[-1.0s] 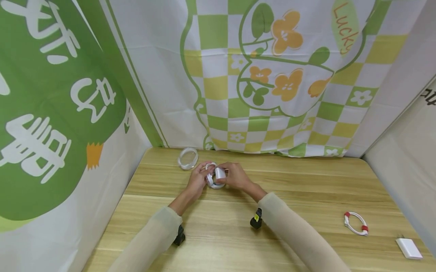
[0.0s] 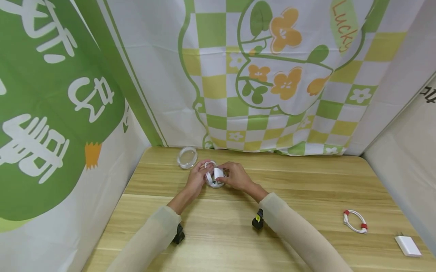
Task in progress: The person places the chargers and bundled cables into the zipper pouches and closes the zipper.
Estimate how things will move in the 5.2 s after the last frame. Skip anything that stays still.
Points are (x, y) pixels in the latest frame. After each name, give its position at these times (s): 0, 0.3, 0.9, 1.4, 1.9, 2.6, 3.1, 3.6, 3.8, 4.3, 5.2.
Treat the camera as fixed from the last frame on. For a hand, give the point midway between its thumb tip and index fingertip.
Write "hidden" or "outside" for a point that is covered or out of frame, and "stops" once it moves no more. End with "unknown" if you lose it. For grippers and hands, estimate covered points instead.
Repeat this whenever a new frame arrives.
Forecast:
white charger: (219, 173) (219, 173) (219, 173) (219, 174) (217, 174) (218, 174) (219, 173) (220, 174) (221, 175) (226, 175) (228, 176)
round clear zipper pouch: (215, 177) (215, 177) (216, 177) (217, 177) (215, 176) (216, 176) (216, 176) (217, 177) (218, 179) (225, 180) (228, 180)
left hand: (205, 163) (205, 162) (209, 162) (208, 161) (209, 160) (212, 163) (212, 163) (211, 164) (211, 166) (212, 171) (223, 172)
right hand: (211, 173) (211, 173) (212, 172) (219, 166) (214, 166) (216, 169) (218, 170) (219, 171) (220, 170) (223, 168) (230, 172)

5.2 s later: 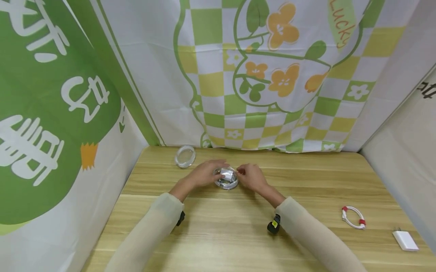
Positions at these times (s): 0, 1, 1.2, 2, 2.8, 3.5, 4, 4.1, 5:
right hand: (229, 171) (229, 169) (229, 168) (234, 174) (230, 184) (228, 185) (230, 183) (230, 183) (237, 177)

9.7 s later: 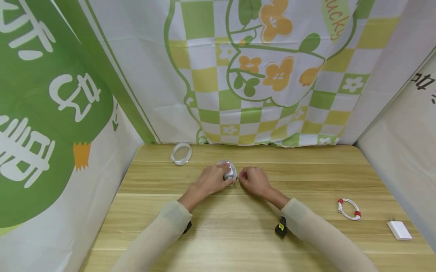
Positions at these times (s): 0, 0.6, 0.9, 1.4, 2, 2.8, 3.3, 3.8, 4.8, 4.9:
right hand: (234, 176) (231, 180) (232, 178) (233, 171) (230, 165) (233, 169) (233, 176) (234, 177) (234, 168) (234, 167)

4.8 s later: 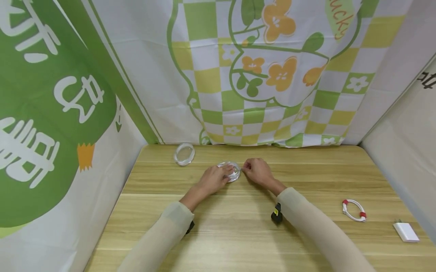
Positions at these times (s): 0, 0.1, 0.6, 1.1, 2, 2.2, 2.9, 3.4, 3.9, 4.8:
round clear zipper pouch: (230, 172) (231, 172) (230, 172) (231, 171) (230, 168) (230, 168) (230, 169) (230, 169) (232, 167) (235, 158)
left hand: (226, 173) (226, 173) (226, 173) (224, 172) (228, 173) (228, 173) (227, 174) (227, 173) (228, 171) (232, 160)
right hand: (237, 168) (236, 167) (235, 167) (237, 170) (235, 179) (235, 179) (237, 175) (236, 172) (237, 171) (241, 163)

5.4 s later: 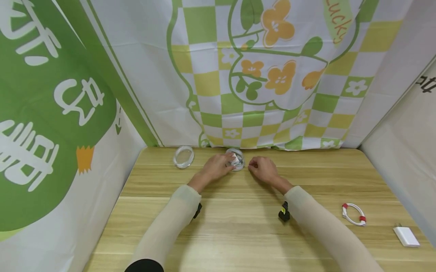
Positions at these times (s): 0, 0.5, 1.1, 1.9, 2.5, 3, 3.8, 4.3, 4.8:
left hand: (229, 162) (217, 158) (197, 155) (189, 155) (190, 155) (188, 156) (185, 157) stops
right hand: (243, 165) (248, 166) (260, 172) (285, 180) (307, 188) (327, 197) (337, 210) stops

